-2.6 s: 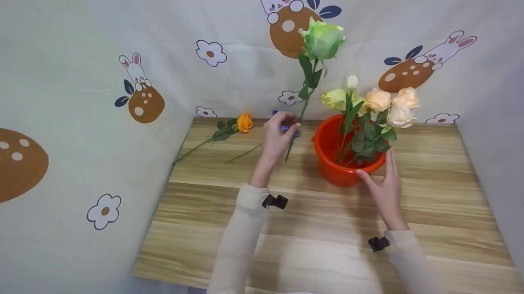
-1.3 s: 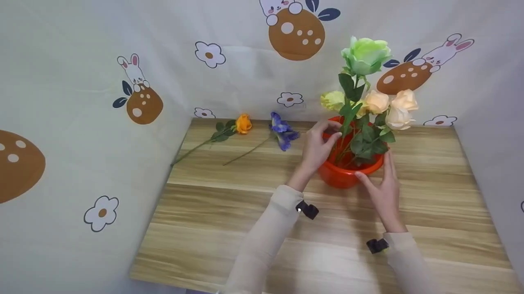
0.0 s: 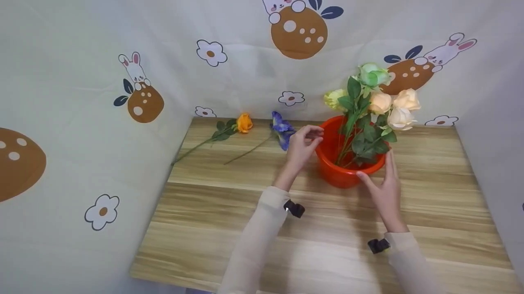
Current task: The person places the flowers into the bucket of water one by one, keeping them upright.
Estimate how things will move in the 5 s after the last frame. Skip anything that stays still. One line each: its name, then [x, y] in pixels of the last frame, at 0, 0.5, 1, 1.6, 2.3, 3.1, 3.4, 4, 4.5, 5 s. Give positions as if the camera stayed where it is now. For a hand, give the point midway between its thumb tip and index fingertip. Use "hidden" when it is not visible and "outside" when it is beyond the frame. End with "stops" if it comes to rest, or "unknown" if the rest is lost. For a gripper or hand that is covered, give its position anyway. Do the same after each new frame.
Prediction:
blue iris: [282, 131] [282, 131] [282, 131] [282, 131] [281, 131] [281, 131] [281, 125] [287, 107] [299, 89] [332, 73]
left hand: [320, 136] [301, 135] [279, 134] [264, 139] [255, 151] [257, 157] [257, 154] [262, 141] [272, 127] [298, 115]

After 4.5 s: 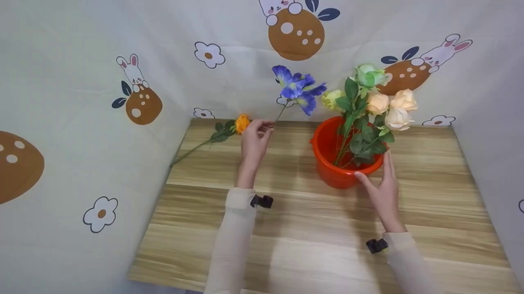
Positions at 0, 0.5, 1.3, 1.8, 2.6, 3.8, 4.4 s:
blue iris: [296, 90] [330, 74] [390, 74] [370, 99] [361, 114] stops
left hand: [271, 128] [296, 116] [352, 119] [349, 132] [305, 125] [222, 145] [207, 152]

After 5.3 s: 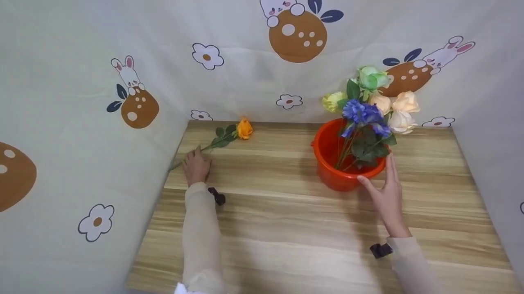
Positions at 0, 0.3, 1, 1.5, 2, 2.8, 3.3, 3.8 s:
orange rose: [244, 129] [253, 136] [264, 135] [274, 136] [278, 107] [292, 53] [318, 37] [349, 67]
left hand: [200, 155] [203, 158] [223, 164] [236, 169] [244, 155] [272, 131] [311, 120] [326, 135]

